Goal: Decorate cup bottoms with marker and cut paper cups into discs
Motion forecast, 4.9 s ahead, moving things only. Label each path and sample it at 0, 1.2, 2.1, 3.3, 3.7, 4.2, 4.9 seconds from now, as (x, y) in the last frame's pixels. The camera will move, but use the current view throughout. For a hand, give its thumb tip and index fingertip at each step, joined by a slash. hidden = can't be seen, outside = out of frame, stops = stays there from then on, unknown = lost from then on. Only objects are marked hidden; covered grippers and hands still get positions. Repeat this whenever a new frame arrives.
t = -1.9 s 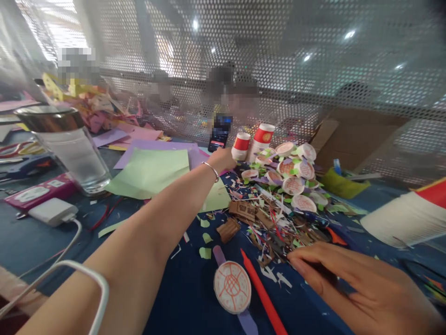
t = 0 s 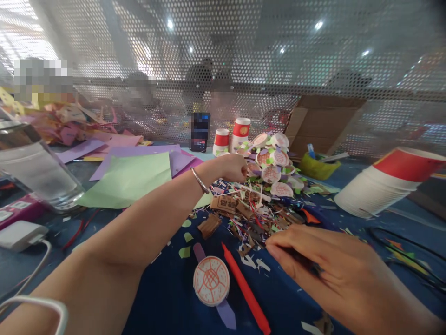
left hand: (239, 180)/(244, 183) (271, 189)/(269, 190) (238, 185)/(240, 187) (236, 191)/(241, 182) (222, 177)/(230, 178) (210, 194)/(215, 181) (188, 226)/(195, 226)
right hand: (282, 247)/(272, 256) (278, 250)/(270, 257) (284, 250)/(275, 258) (286, 247)/(278, 258) (296, 236)/(286, 241) (289, 231)/(280, 235) (280, 237)/(273, 240)

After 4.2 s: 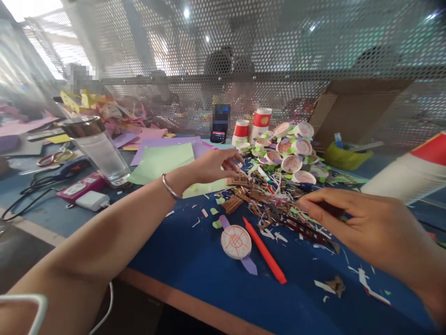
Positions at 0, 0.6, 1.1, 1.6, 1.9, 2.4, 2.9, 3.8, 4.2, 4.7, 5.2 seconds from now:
cup-bottom disc with red pattern and purple strip: (236, 241) (236, 241) (236, 241) (236, 241) (236, 241) (236, 241) (236, 241) (236, 241) (236, 241) (244, 248) (242, 251)
left hand: (235, 174)/(238, 164) (216, 200)/(221, 201) (195, 181)/(203, 183) (183, 180)/(183, 183) (198, 183)/(205, 183) (199, 170)/(207, 171) (143, 210)/(148, 209) (221, 167)/(217, 160) (241, 176)/(240, 178) (225, 162)/(225, 166) (229, 164)/(226, 164)
right hand: (308, 202)/(300, 207) (299, 207)/(292, 211) (295, 209)/(289, 212) (294, 209)/(289, 211) (291, 213)/(287, 212) (277, 228)/(274, 229) (263, 255)/(273, 264) (301, 209)/(309, 216) (243, 256)/(244, 232) (240, 263)/(242, 237) (283, 210)/(285, 217)

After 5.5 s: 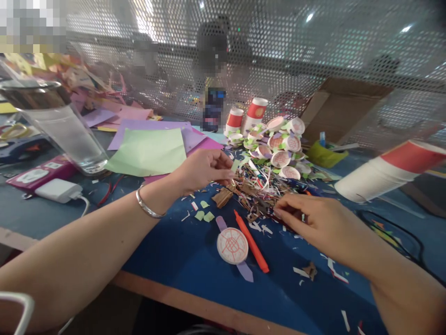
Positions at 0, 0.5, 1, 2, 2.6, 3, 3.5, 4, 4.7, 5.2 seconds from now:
small green paper piece: (235, 167) (245, 174) (241, 178) (252, 188) (255, 189) (257, 189) (249, 186) (255, 190) (260, 192) (254, 186)
dark red craft knife: hidden (289, 216) (277, 197) (268, 197) (269, 197) (269, 197) (275, 193) (270, 196) stops
left hand: (235, 175)/(232, 169) (244, 185)/(238, 171) (239, 182)/(248, 172) (249, 196)/(262, 182) (253, 200)/(269, 185) (255, 200)/(269, 185) (249, 196)/(255, 167) (259, 191)/(251, 169) (263, 194)/(253, 177) (256, 185)/(250, 171)
right hand: (276, 210)/(278, 218) (281, 215)/(284, 220) (277, 205)/(283, 207) (273, 203)/(264, 198) (275, 201)/(264, 196) (274, 201)/(263, 199) (282, 193)/(270, 189) (275, 195)/(267, 194) stops

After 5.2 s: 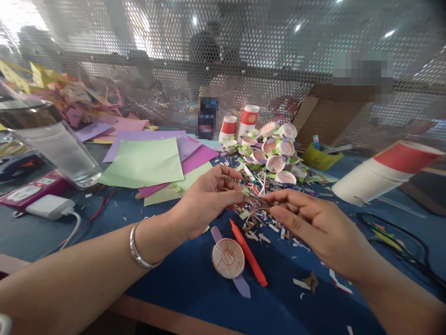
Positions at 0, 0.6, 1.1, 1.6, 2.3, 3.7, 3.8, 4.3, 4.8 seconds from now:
small green paper piece: (245, 195) (247, 196) (248, 197) (252, 202) (257, 209) (261, 219) stops
dark red craft knife: (262, 202) (261, 203) (266, 196) (273, 226) hidden (285, 249) stops
left hand: (247, 195)/(241, 180) (251, 204)/(244, 179) (253, 200)/(252, 194) (247, 197)/(238, 193) (260, 210)/(254, 211) (262, 215)/(263, 214) (264, 223)/(262, 213) (267, 233)/(263, 217) (274, 237)/(261, 220)
right hand: (267, 206)/(261, 204) (268, 208)/(261, 205) (270, 201)/(266, 195) (264, 226)/(263, 219) (265, 219)/(261, 215) (272, 222)/(268, 224) (273, 223)/(268, 224) (271, 224)/(268, 226) (269, 226)/(263, 226)

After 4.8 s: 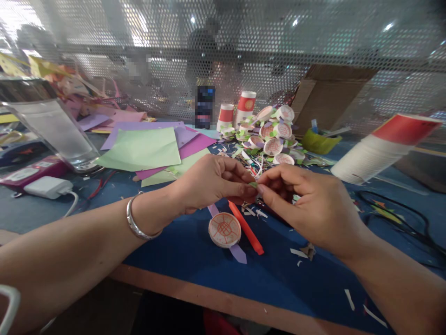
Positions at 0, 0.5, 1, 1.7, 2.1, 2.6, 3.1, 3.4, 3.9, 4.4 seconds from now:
cup-bottom disc with red pattern and purple strip: (224, 229) (224, 229) (224, 229) (224, 229) (224, 229) (237, 199) (244, 179) (223, 147) (221, 148) (228, 153)
blue hot glue gun: (315, 182) (315, 182) (315, 182) (315, 182) (315, 182) (315, 182) (315, 182) (315, 182) (314, 179) (337, 142)
left hand: (266, 195)/(254, 185) (267, 198)/(250, 191) (246, 198)/(248, 198) (204, 185)/(197, 189) (217, 213)/(216, 219) (239, 182)/(234, 188) (253, 178)/(244, 159) (231, 145)/(227, 149) (230, 143)/(230, 147) (242, 148)/(240, 160)
right hand: (262, 190)/(257, 190) (257, 192)/(253, 192) (255, 194)/(253, 198) (238, 213)/(240, 218) (240, 219)/(244, 225) (243, 197)/(245, 194) (267, 170)/(267, 175) (297, 171)/(302, 173) (313, 188)/(325, 187) (331, 155)/(344, 160)

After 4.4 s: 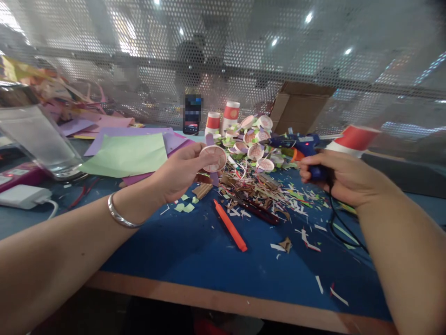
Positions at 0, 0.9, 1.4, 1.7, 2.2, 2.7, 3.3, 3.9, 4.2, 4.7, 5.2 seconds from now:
cup-bottom disc with red pattern and purple strip: (213, 158) (216, 169) (218, 171) (218, 171) (218, 171) (218, 169) (217, 162) (216, 163) (216, 163) (216, 162) (219, 160)
blue hot glue gun: (304, 149) (286, 153) (286, 155) (285, 156) (286, 155) (288, 155) (297, 150) stops
left hand: (224, 154)/(222, 165) (219, 171)/(219, 175) (221, 174)/(221, 173) (221, 175)/(220, 172) (221, 174)/(220, 172) (220, 173)/(220, 167) (221, 164)/(216, 172) (219, 165)/(218, 168) (220, 166)/(218, 171) (219, 165)/(218, 172) (222, 164)/(220, 168)
right hand: (299, 159)/(309, 164) (268, 172)/(280, 190) (267, 174)/(284, 193) (267, 173)/(284, 193) (269, 174)/(286, 191) (270, 173)/(286, 187) (271, 170)/(292, 190) stops

